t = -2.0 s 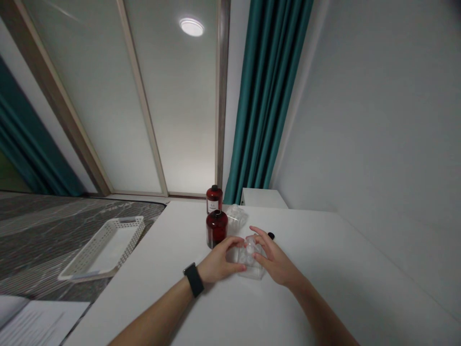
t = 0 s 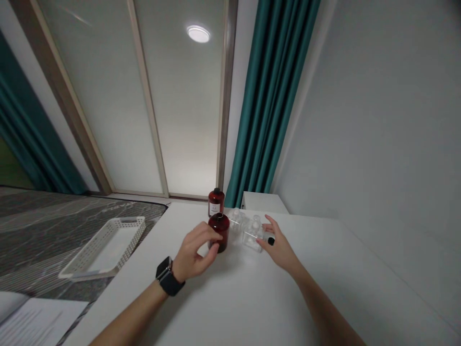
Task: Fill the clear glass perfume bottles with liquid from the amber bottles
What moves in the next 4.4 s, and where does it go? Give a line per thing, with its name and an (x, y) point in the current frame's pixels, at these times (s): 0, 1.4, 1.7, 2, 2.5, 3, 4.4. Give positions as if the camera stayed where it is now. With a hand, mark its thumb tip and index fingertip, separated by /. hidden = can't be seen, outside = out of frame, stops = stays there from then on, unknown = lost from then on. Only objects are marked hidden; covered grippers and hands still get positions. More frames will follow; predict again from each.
clear glass perfume bottle: (254, 236) (252, 226) stops
amber bottle with white label: (219, 232) (221, 245) (221, 245) (222, 247) (224, 250) (233, 258) (235, 260)
small black bottle cap: (271, 241) (271, 241) (272, 242) (270, 239) (252, 245) (251, 237) (236, 242)
left hand: (216, 242)/(221, 240) (222, 254)/(219, 229) (223, 255)/(220, 229) (223, 257)/(221, 231) (226, 262)/(223, 233) (234, 275)/(232, 241) (236, 278)/(234, 242)
right hand: (258, 238)/(265, 216) (270, 245)/(266, 231) (271, 245)/(267, 231) (270, 239)/(266, 230) (252, 247)/(246, 238) (251, 238)/(246, 235) (242, 247)/(238, 242)

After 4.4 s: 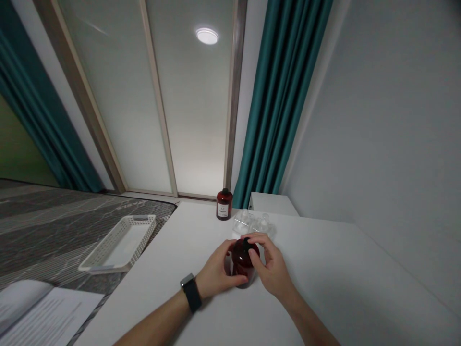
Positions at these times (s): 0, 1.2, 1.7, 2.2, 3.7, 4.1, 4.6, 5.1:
left hand: (245, 280)/(243, 243) (239, 261)/(240, 243) (239, 262)/(240, 243) (240, 262)/(240, 243) (250, 248)/(246, 242) (256, 252)/(247, 242) (255, 255)/(253, 244) (231, 234)/(245, 236)
right hand: (251, 249)/(248, 244) (251, 251)/(248, 245) (253, 250)/(254, 231) (254, 250)/(254, 231) (248, 264)/(252, 231) stops

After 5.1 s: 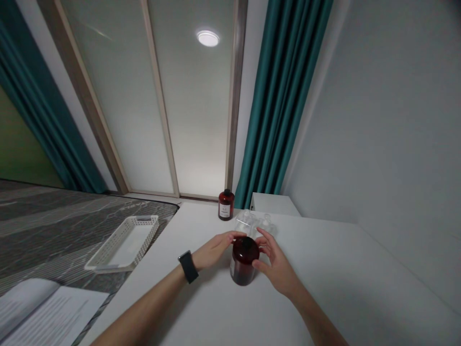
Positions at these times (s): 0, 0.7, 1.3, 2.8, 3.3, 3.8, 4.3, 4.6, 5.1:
amber bottle with white label: (244, 261) (234, 263) (206, 245) (187, 207) (186, 198) stops
small black bottle cap: (247, 243) (236, 243) (207, 228) (186, 193) (185, 185) stops
left hand: (234, 233)/(247, 235) (229, 234)/(240, 239) (198, 221)/(213, 225) (181, 224)/(183, 206) (180, 214)/(181, 199) (180, 214)/(181, 202) (177, 214)/(181, 209) (192, 213)/(196, 212) (215, 212)/(218, 201)
right hand: (251, 259)/(256, 230) (249, 238)/(241, 231) (223, 225)/(218, 216) (193, 222)/(195, 208) (192, 212)/(195, 198) (195, 218)/(197, 201) (195, 218)/(197, 198) (204, 211)/(201, 193) (237, 200)/(233, 191)

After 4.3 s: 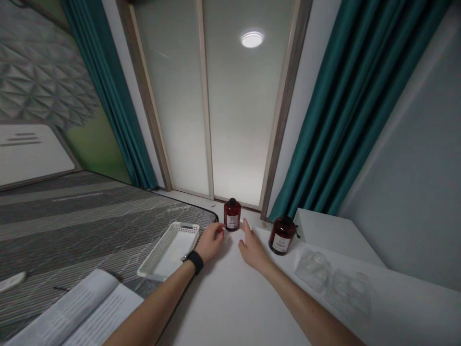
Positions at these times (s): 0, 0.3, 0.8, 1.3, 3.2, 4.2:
amber bottle with white label: (282, 236) (282, 236) (282, 236) (275, 234) (249, 218) (249, 218)
left hand: (223, 233)/(227, 227) (241, 238)/(245, 236) (269, 243)/(272, 227) (266, 244)/(269, 225) (242, 261)/(245, 255) (317, 275)/(317, 256)
right hand: (242, 242)/(243, 217) (259, 243)/(255, 218) (301, 234)/(294, 217) (277, 231)/(277, 218) unknown

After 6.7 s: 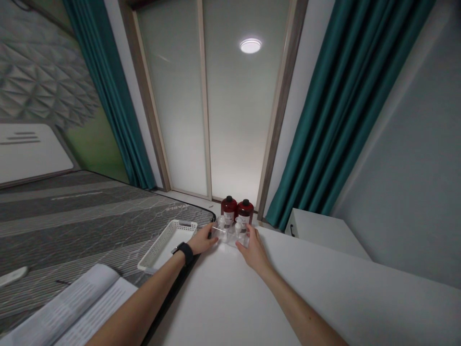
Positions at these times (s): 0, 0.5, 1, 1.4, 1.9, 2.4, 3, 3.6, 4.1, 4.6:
left hand: (216, 239)/(220, 227) (215, 241)/(219, 227) (223, 241)/(225, 240) (273, 258)/(277, 259) (304, 293)/(310, 295) (297, 301)/(300, 304) (292, 298)/(295, 302) (289, 299)/(295, 303) (287, 307)/(298, 309) (289, 309)/(298, 310)
right hand: (239, 242)/(244, 225) (239, 242)/(244, 224) (253, 247)/(257, 227) (298, 272)/(295, 249) (339, 311)/(329, 293) (335, 321)/(325, 304) (334, 331)/(321, 313) stops

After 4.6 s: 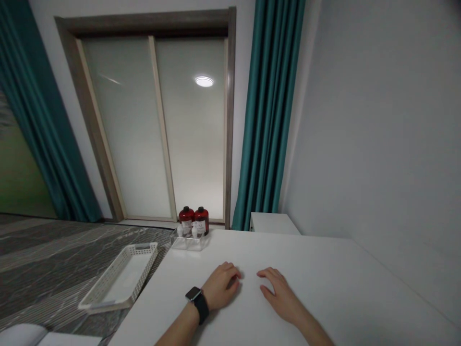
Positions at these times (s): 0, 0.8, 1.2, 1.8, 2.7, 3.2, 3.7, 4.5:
clear glass perfume bottle: (195, 241) (195, 241) (195, 241) (196, 240) (204, 247) (217, 262) (216, 270) (206, 271)
left hand: (234, 284)/(241, 282) (213, 258)/(216, 258) (179, 248)/(178, 236) (179, 254)/(177, 237) (179, 252)/(181, 238) (201, 260)/(204, 250) (208, 282)/(209, 261) (203, 289)/(202, 266)
right hand: (264, 286)/(257, 278) (257, 282)/(250, 276) (223, 269)/(215, 262) (196, 245)/(199, 231) (207, 252)/(208, 238) (222, 270)/(220, 254) (229, 258)/(222, 250) (200, 221)/(206, 210)

